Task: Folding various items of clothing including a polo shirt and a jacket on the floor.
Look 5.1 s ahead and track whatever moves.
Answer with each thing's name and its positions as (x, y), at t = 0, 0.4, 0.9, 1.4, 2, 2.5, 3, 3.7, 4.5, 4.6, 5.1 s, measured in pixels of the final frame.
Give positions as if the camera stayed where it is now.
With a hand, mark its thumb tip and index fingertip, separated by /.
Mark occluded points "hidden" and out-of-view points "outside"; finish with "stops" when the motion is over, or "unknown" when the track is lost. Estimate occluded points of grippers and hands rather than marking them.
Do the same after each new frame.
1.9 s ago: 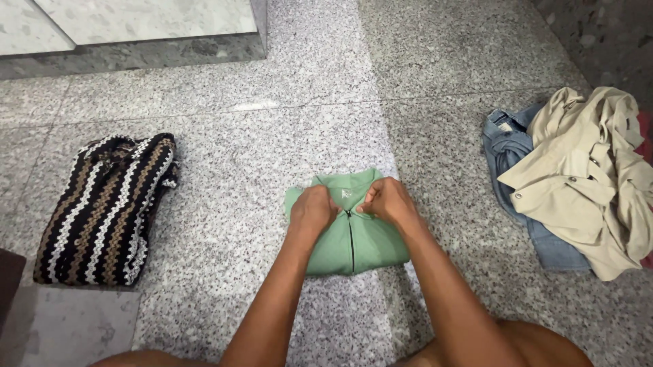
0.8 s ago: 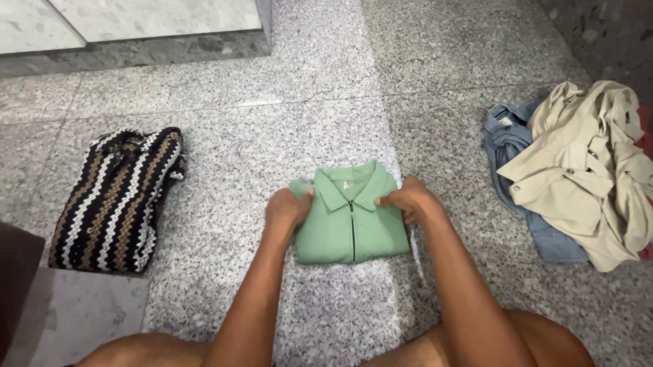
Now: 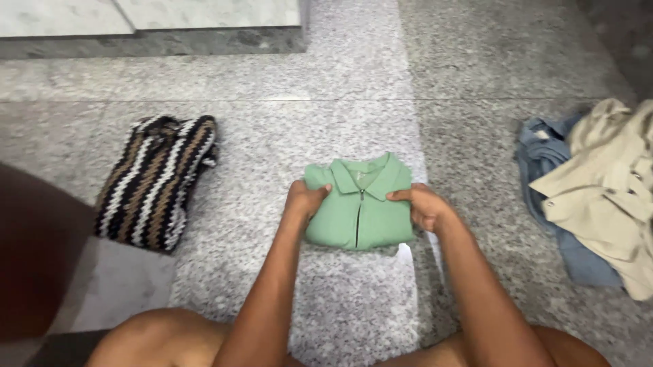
green zip-up polo shirt: (359, 206) (248, 166) (274, 174) (298, 185) (179, 171) (182, 170) (157, 165) stops
beige button-up jacket: (607, 189) (607, 189) (607, 189) (607, 189) (607, 189) (607, 189) (607, 189) (607, 189) (628, 168) (611, 168) (516, 171)
left hand: (329, 187)/(319, 190) (197, 140)/(182, 138) (221, 150)/(207, 145) (249, 166)/(238, 165) (116, 152)/(101, 152) (136, 154)/(122, 153) (199, 140)/(188, 124) (459, 164)/(470, 154) (529, 175)/(536, 168) (502, 166)/(512, 153) (391, 148)/(389, 147)
right hand: (389, 195)/(381, 192) (266, 160)/(262, 153) (292, 167)/(289, 158) (317, 176)/(315, 169) (186, 162)/(184, 155) (194, 165)/(195, 165) (233, 152)/(237, 148) (504, 149)/(509, 147) (625, 195)/outside (585, 187)/(622, 187) (445, 169)/(453, 173)

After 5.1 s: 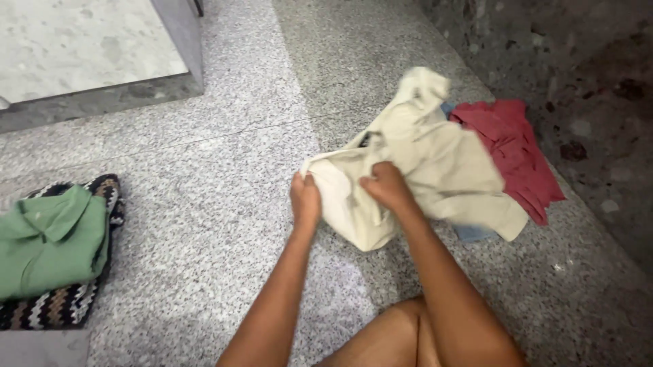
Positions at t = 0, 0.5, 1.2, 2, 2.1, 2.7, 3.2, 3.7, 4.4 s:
beige button-up jacket: (413, 171) (315, 211) (304, 222) (297, 225) (294, 228) (288, 210) (284, 218) (284, 212) (285, 209)
left hand: (309, 173)/(308, 172) (207, 244)/(208, 242) (250, 222)/(246, 219) (239, 257)/(240, 269) (264, 269)/(272, 266) (233, 211)/(229, 214) (248, 222)/(222, 241) (188, 222)/(183, 212) (287, 247)/(248, 228)
right hand: (362, 181)/(371, 183) (284, 231)/(285, 232) (297, 228)/(314, 221) (336, 233)/(350, 227) (319, 211)/(331, 206) (303, 225)/(309, 200) (305, 273)/(299, 233) (319, 242)/(319, 193) (306, 264)/(297, 203)

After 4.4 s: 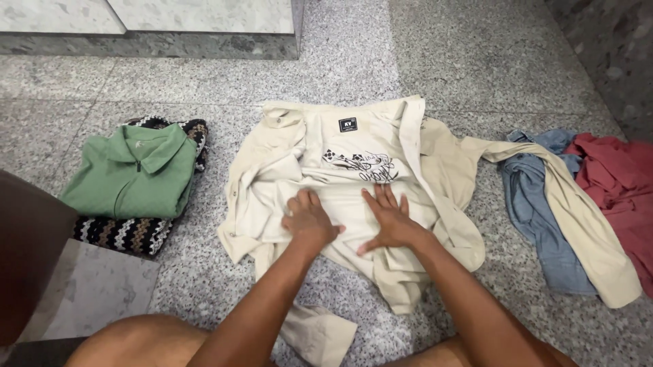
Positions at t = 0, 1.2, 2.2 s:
beige button-up jacket: (349, 194) (344, 176) (349, 193)
left hand: (344, 233)/(309, 202) (363, 208)/(362, 194) (307, 184)/(305, 179)
right hand: (360, 254)/(364, 190) (382, 197)/(388, 204) (361, 262)/(370, 193)

